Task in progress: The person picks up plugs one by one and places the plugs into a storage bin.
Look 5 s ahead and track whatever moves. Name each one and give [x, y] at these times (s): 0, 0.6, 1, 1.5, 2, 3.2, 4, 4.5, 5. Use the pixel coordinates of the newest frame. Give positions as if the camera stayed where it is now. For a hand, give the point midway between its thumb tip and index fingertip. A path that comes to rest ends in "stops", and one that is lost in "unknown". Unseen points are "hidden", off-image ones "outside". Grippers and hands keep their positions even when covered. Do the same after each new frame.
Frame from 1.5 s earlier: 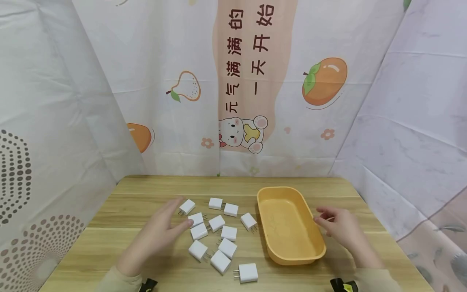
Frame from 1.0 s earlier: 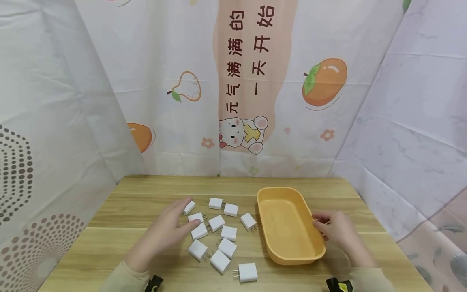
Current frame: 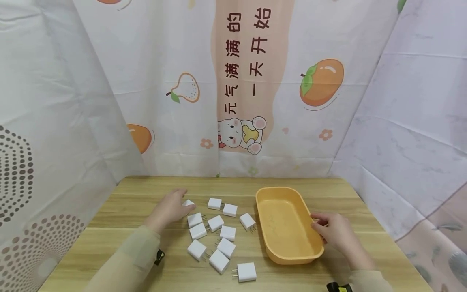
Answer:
white charger plug: [188, 204] [189, 205] [190, 204] [190, 204] [190, 201] [199, 189] [223, 197] [248, 207] [269, 217]
left hand: [193, 199] [191, 208] [191, 210] [190, 209] [190, 207] [203, 193] [228, 200] [252, 211] [272, 221]

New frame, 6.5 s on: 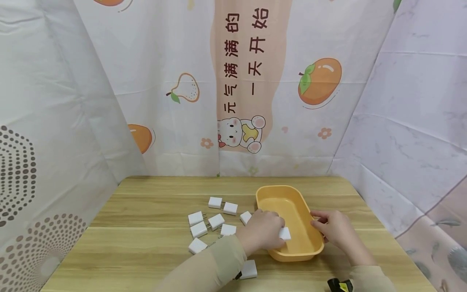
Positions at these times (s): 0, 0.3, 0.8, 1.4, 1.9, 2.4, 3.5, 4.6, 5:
white charger plug: [284, 234] [285, 244] [284, 245] stops
left hand: [286, 240] [287, 238] [287, 236] [274, 229] [248, 221] [221, 214] [207, 212] [195, 222] [197, 222]

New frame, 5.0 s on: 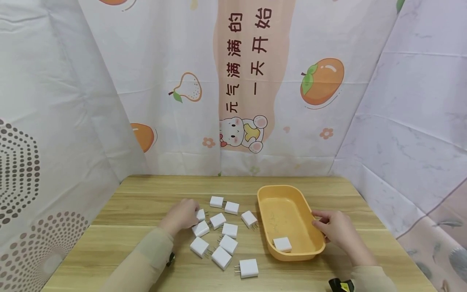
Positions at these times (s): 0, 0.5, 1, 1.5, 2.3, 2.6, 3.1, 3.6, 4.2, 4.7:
white charger plug: [200, 216] [200, 215] [200, 215] [200, 215] [208, 208] [209, 207] [211, 207] [218, 210] [239, 213] [253, 216]
left hand: [198, 221] [199, 220] [200, 219] [201, 218] [213, 211] [215, 209] [215, 212] [222, 213] [245, 217] [259, 221]

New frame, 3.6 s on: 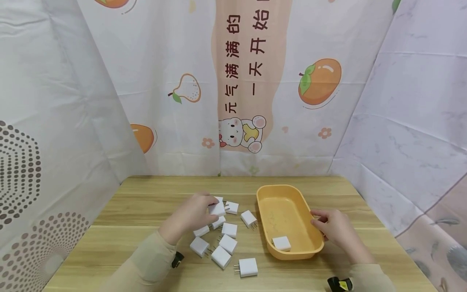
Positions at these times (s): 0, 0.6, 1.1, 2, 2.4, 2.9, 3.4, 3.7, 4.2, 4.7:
white charger plug: [217, 209] [238, 213] [252, 216] [275, 222] [281, 228] [283, 232] [283, 237] [281, 239] stops
left hand: [222, 213] [244, 217] [258, 220] [279, 228] [285, 234] [287, 238] [286, 245] [286, 246] [286, 245] [276, 228]

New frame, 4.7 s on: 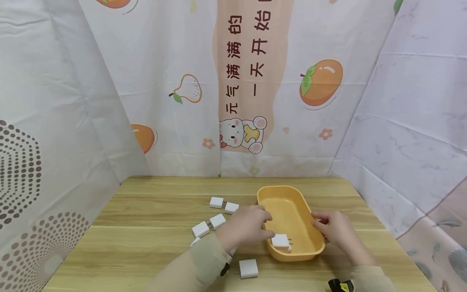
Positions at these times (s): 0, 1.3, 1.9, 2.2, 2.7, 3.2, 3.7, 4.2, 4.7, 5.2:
left hand: [277, 230] [242, 227] [238, 226] [241, 232] [252, 253] [253, 272] [252, 274] [251, 273] stops

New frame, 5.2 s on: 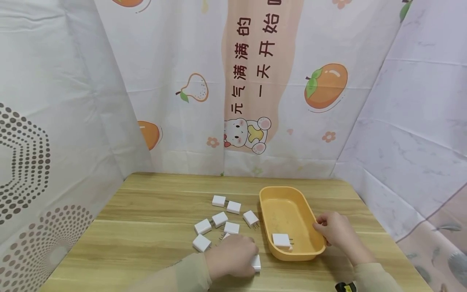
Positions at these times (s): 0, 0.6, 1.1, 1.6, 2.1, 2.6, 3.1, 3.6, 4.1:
white charger plug: [255, 262] [255, 238] [256, 237] [262, 229] [273, 219] [282, 215] [282, 220] [281, 222] [282, 228]
left hand: [254, 268] [260, 243] [262, 242] [269, 234] [278, 225] [285, 224] [283, 226] stops

